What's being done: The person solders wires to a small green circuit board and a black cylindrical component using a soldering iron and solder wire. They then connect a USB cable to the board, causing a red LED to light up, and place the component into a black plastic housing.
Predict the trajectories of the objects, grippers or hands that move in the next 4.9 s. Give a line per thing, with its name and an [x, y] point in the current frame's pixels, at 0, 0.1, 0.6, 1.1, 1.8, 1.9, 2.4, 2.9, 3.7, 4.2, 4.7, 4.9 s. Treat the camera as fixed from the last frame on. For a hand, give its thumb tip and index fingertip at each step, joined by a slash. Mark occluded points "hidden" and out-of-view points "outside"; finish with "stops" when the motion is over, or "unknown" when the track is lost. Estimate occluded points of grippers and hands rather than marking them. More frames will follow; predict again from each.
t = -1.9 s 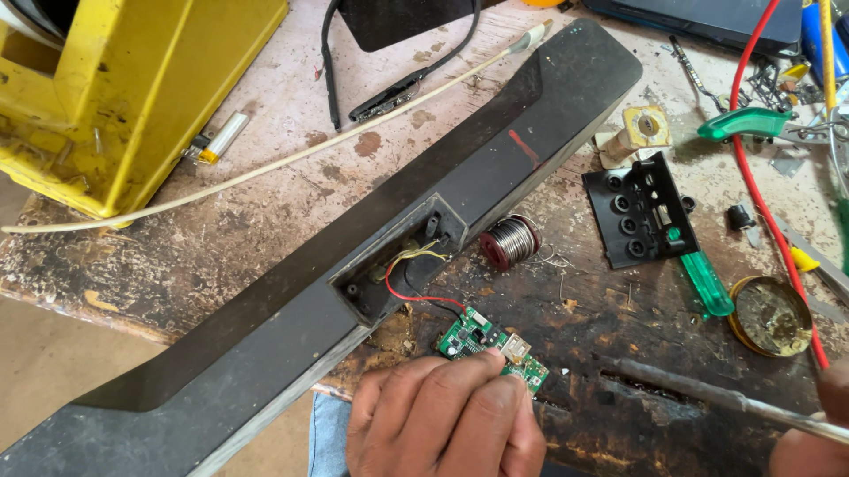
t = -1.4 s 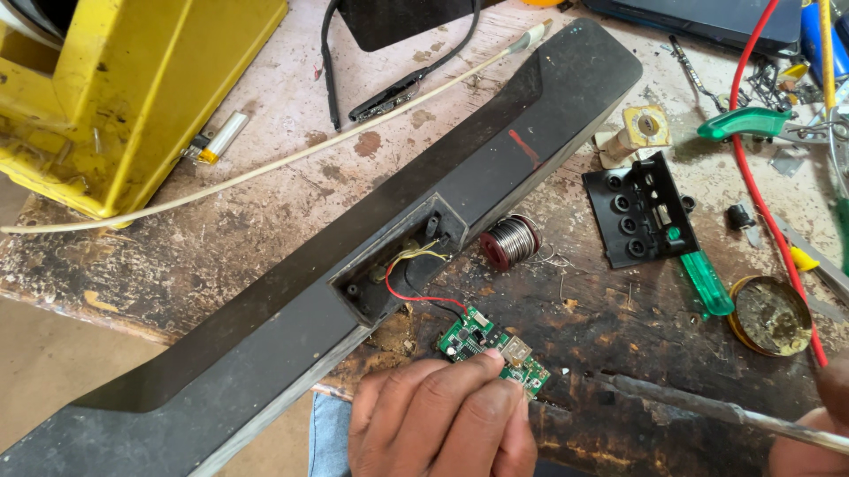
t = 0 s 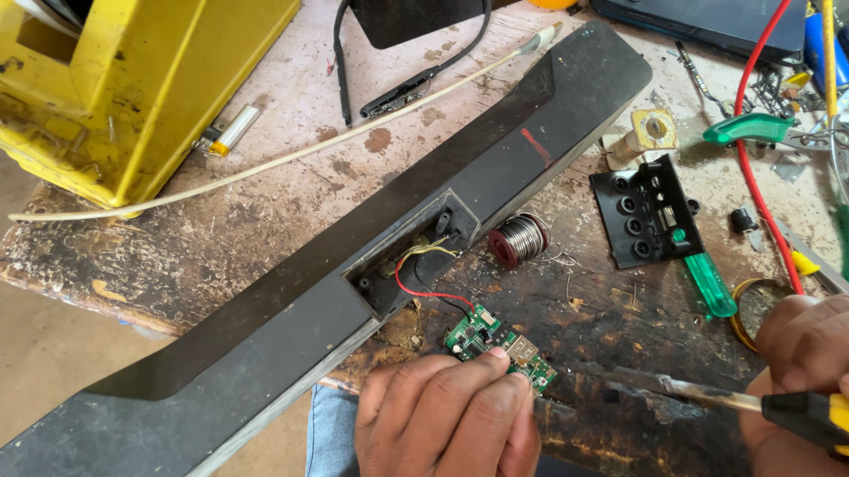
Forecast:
yellow-handled soldering iron: [776, 408] [776, 409] [763, 409] [766, 430] [753, 427] [748, 440] [760, 439] [759, 433] outside outside outside outside
small green circuit board: [501, 343] [501, 344] [497, 342] [488, 342] [485, 339] [486, 341] [485, 342] [485, 342] [524, 327] [619, 264] [603, 275] [617, 266]
left hand: [517, 396]/[515, 383] [518, 394]/[516, 384] [517, 394]/[512, 384] [510, 392]/[505, 384] [511, 392]/[505, 382] [510, 393]/[505, 382] [510, 392]/[503, 383] [511, 392]/[503, 383] [544, 375]/[541, 355] [611, 375]/[674, 309] [596, 377]/[634, 321] [600, 363]/[637, 314]
right hand: [848, 382]/[817, 392] [834, 395]/[828, 389] [765, 401]/[809, 385] [829, 406]/[806, 394] [809, 432]/[802, 412] [804, 430]/[783, 413] [832, 425]/[798, 404] [807, 417]/[793, 403] outside outside outside outside

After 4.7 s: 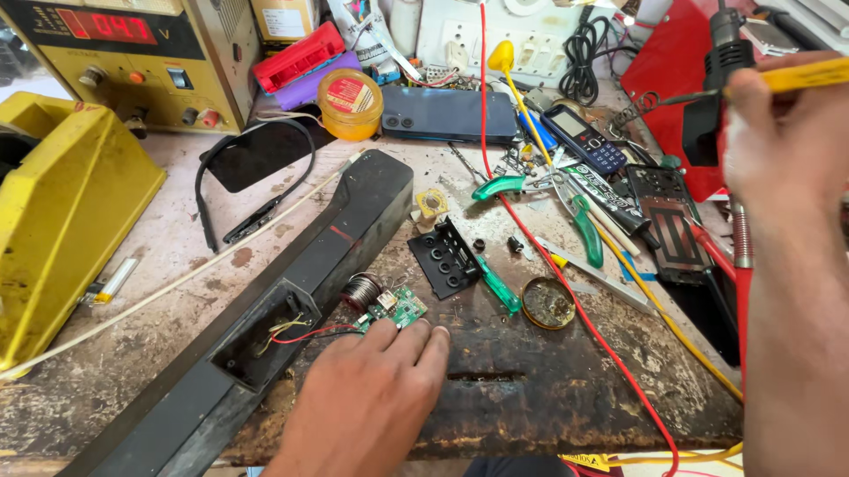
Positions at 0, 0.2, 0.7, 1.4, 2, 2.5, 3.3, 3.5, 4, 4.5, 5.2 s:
yellow-handled soldering iron: [789, 78] [723, 90] [701, 85] [667, 119] stops
small green circuit board: [394, 309] [404, 300] [401, 307] [330, 330] stops
black cylindrical connector: hidden hidden hidden [423, 347] [423, 347] [423, 347] [436, 342] [439, 341] [436, 351] [441, 357] [443, 356]
red USB cable with white plug: [558, 276] [558, 276] [558, 276] [553, 280] [619, 412] [570, 274] [549, 265] [545, 271] [536, 269] stops
left hand: [417, 384]/[432, 335] [418, 373]/[434, 329] [424, 370]/[454, 322] [427, 397]/[423, 380] [500, 464]/[535, 419] [476, 440]/[522, 394] [426, 349]/[432, 338] [435, 355]/[436, 338] [435, 363]/[429, 348] [425, 359]/[431, 344] [421, 369]/[433, 344]
right hand: [738, 81]/[750, 80] [686, 95]/[699, 96] [666, 101]/[681, 95] [670, 442]/[682, 439] [706, 371]/[716, 339] [515, 476]/[460, 407] [524, 341]/[521, 308] [498, 355]/[495, 330] [485, 366]/[482, 339] [481, 377]/[478, 350] [486, 375]/[482, 347]

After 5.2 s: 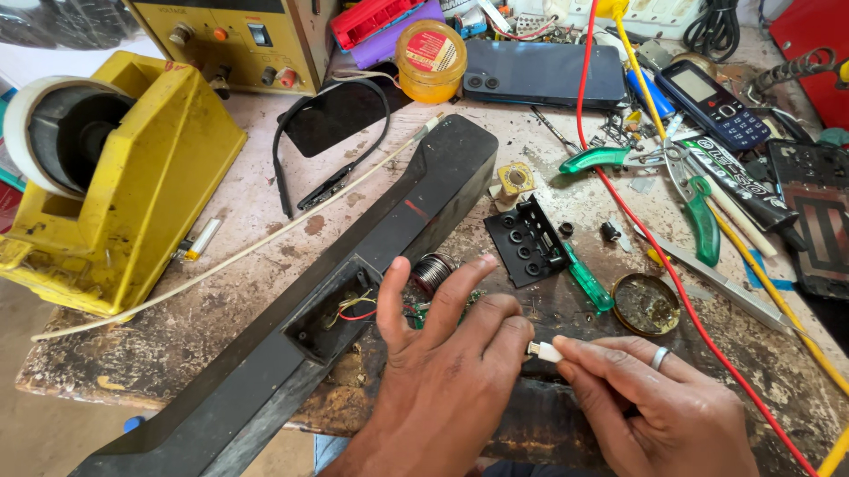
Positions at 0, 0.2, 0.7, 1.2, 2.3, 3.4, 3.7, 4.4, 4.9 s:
black cylindrical connector: [527, 348] [524, 345] [525, 347] hidden hidden [514, 343] stops
left hand: [500, 359]/[516, 333] [502, 349]/[512, 332] [497, 349]/[510, 332] [504, 357]/[512, 325] [513, 375]/[503, 313] [518, 381]/[495, 361] [515, 402]/[512, 370] [502, 420]/[492, 399] [513, 403]/[486, 398]
right hand: [571, 371]/[568, 341] [574, 366]/[571, 337] [569, 362]/[565, 336] [559, 362]/[558, 338] [557, 363]/[558, 334] [551, 367]/[559, 338] [551, 367]/[558, 339] [545, 382]/[559, 353] [545, 386]/[554, 346]

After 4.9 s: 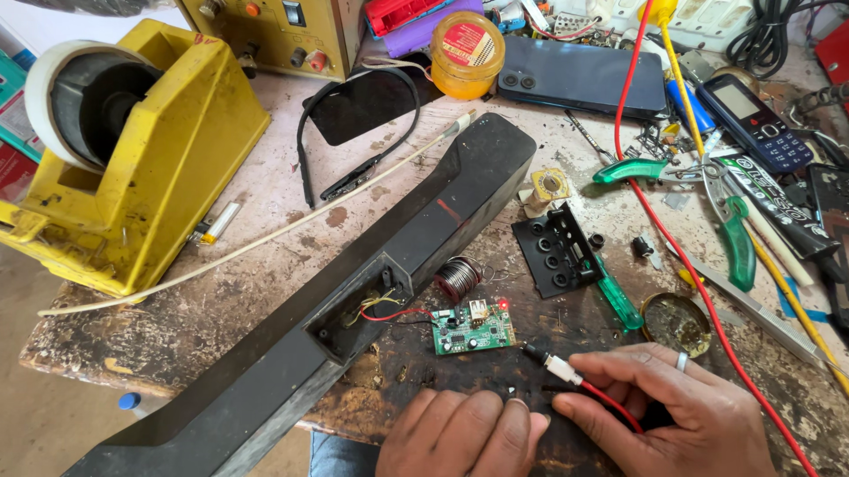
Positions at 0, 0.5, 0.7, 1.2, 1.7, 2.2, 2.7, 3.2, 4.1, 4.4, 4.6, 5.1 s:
small green circuit board: [472, 327] [472, 327] [472, 327] [472, 327] [472, 327] [492, 318] [502, 310] [497, 321] [502, 323] [497, 330] stops
black cylindrical connector: [535, 354] [550, 353] [550, 353] [551, 353] [558, 348] [556, 348] [557, 343] [572, 337] [587, 334] stops
red USB cable with white plug: [691, 269] [685, 269] [687, 270] [692, 269] [686, 268] [691, 271] [701, 287] [700, 290] [700, 285] stops
left hand: [542, 419]/[516, 412] [540, 421]/[512, 404] [532, 440]/[497, 417] [535, 413]/[465, 421] [562, 398]/[519, 397] [481, 350]/[460, 303] [499, 347]/[479, 292] [491, 359]/[478, 296] [496, 364]/[485, 287] [492, 361]/[478, 288] [491, 367]/[475, 285] [487, 368]/[470, 278]
right hand: [570, 402]/[582, 362] [568, 413]/[579, 366] [567, 414]/[583, 379] [570, 411]/[593, 395] [582, 387]/[595, 371] [587, 387]/[600, 373] [590, 383]/[596, 365] [607, 379]/[611, 355] [620, 371]/[632, 350] [619, 371]/[631, 354] stops

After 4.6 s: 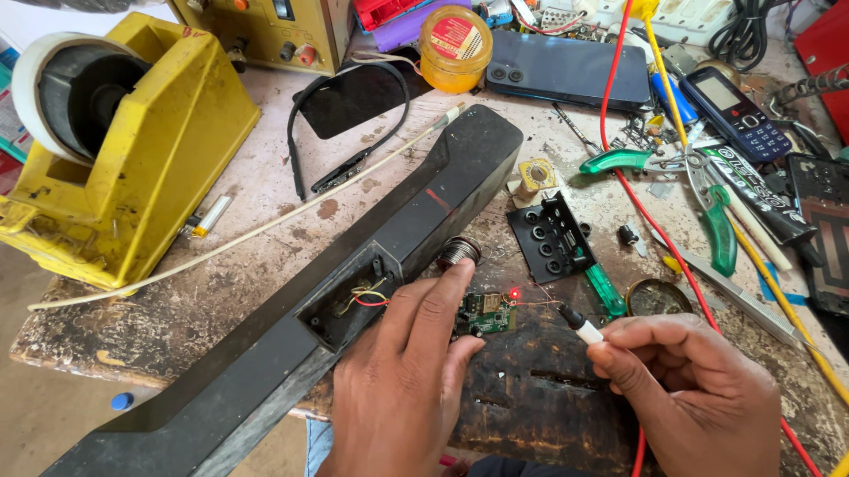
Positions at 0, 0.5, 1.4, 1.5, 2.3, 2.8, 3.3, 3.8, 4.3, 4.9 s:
left hand: [480, 348]/[463, 266] [476, 348]/[458, 259] [477, 351]/[459, 260] [479, 351]/[459, 261] [478, 351]/[460, 262] [477, 350]/[459, 262] [478, 354]/[461, 264] [481, 351]/[472, 276] [478, 352]/[477, 296] [477, 351]/[479, 301]
right hand: [606, 351]/[617, 335] [606, 353]/[617, 339] [605, 356]/[612, 341] [605, 356]/[612, 342] [603, 357]/[613, 342] [604, 357]/[614, 343] [602, 357]/[612, 342] [606, 358]/[615, 342] [615, 353]/[626, 342] [621, 347]/[639, 339]

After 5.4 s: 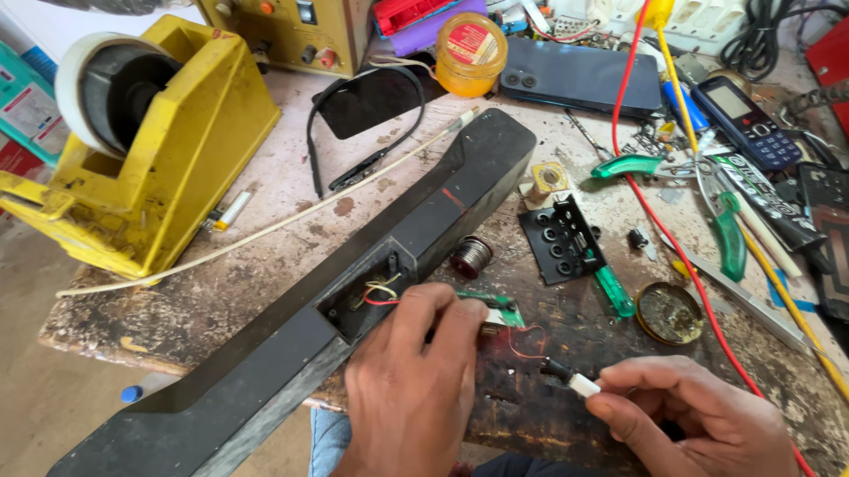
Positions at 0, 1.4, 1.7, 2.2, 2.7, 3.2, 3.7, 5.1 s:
black cylindrical connector: [556, 371] [548, 379] [559, 380] [581, 344] [579, 345] [577, 346] [574, 348] [511, 391]
left hand: [470, 325]/[474, 304] [557, 469]/[560, 394] [560, 463]/[563, 406] [561, 399]/[574, 354] [563, 365]/[568, 320] [566, 374]/[568, 328] [558, 369]/[565, 325] [502, 417]/[494, 392]
right hand: [602, 395]/[616, 370] [639, 410]/[633, 383] [610, 441]/[613, 408] [598, 387]/[610, 360] [595, 369]/[599, 334] [596, 370]/[599, 346] [597, 370]/[604, 349] unknown

